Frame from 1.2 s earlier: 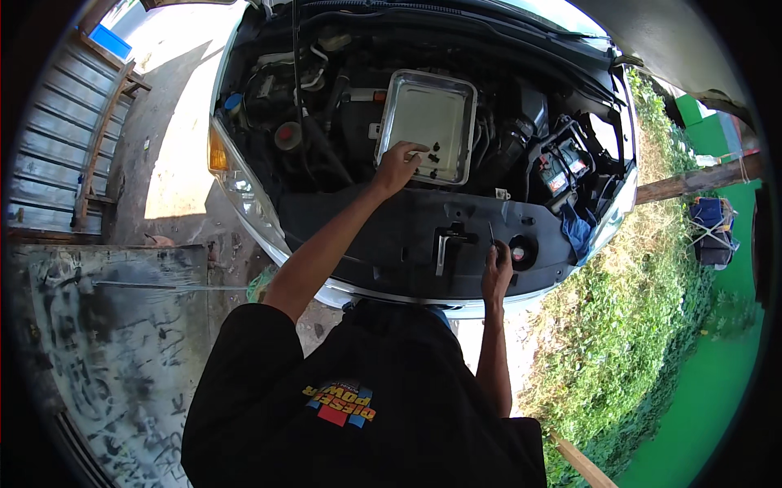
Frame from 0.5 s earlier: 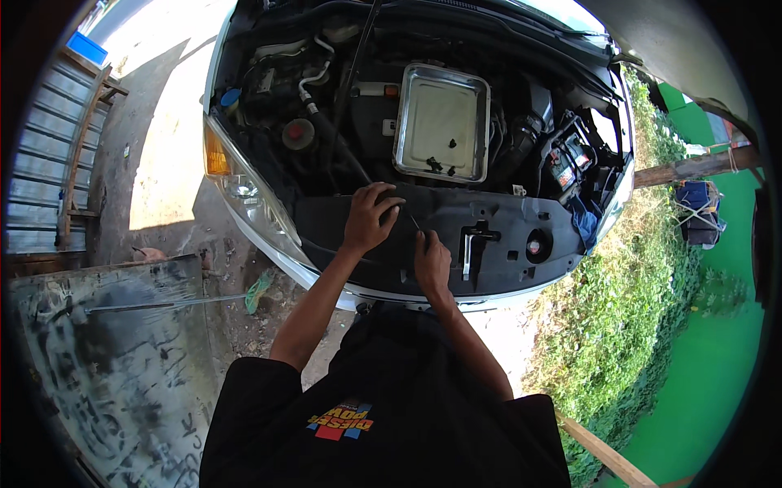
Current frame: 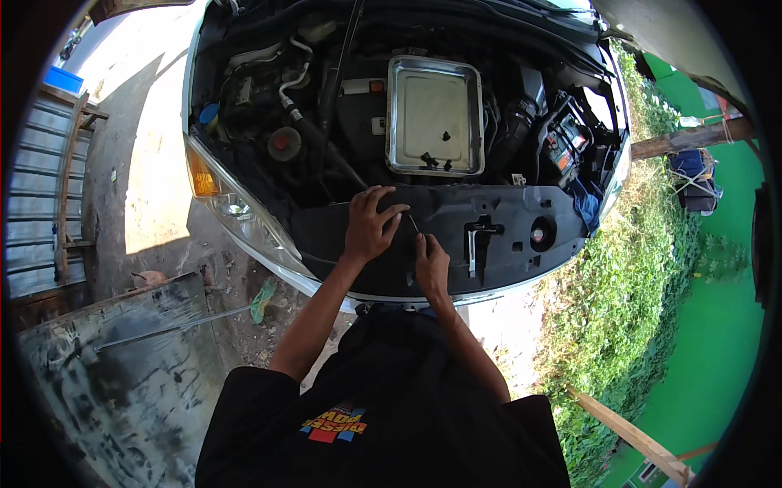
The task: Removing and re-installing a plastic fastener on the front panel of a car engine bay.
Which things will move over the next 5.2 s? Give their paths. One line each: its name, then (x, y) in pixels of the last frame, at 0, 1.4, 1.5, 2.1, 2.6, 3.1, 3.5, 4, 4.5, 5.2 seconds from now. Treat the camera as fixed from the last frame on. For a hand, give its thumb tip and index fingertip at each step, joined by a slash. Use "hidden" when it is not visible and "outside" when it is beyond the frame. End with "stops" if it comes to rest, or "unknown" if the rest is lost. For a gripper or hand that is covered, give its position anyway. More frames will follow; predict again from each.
small screwdriver: (418, 232) (418, 227) (420, 226) (443, 242) (474, 260) (475, 249) stops
right hand: (422, 235)/(420, 240) (424, 226)/(421, 235) (426, 226)/(426, 233) (448, 244)/(444, 249) (475, 261)/(465, 269) (479, 248)/(470, 258) stops

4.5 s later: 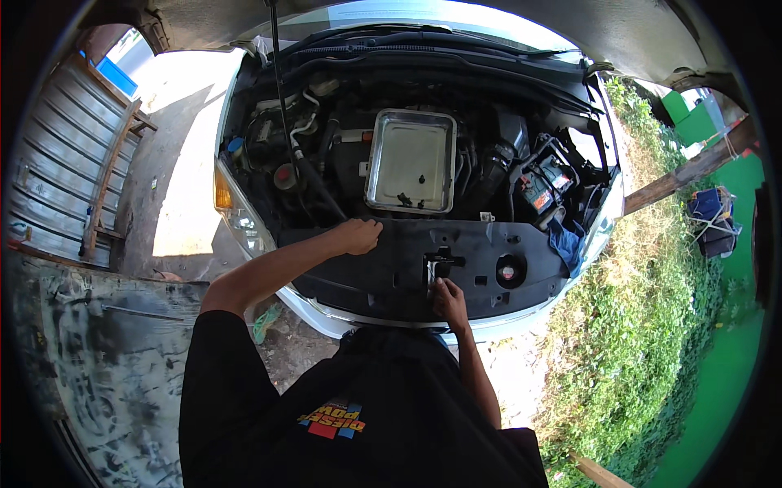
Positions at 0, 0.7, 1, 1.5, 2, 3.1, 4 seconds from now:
small screwdriver: (435, 281) (436, 283) (437, 280) (438, 281) (438, 281) (395, 256) (396, 258)
right hand: (440, 279)/(432, 289) (441, 281)/(433, 291) (441, 280)/(434, 290) (441, 280)/(434, 289) (440, 279)/(433, 289) (394, 253)/(403, 261) (396, 260)/(405, 266)

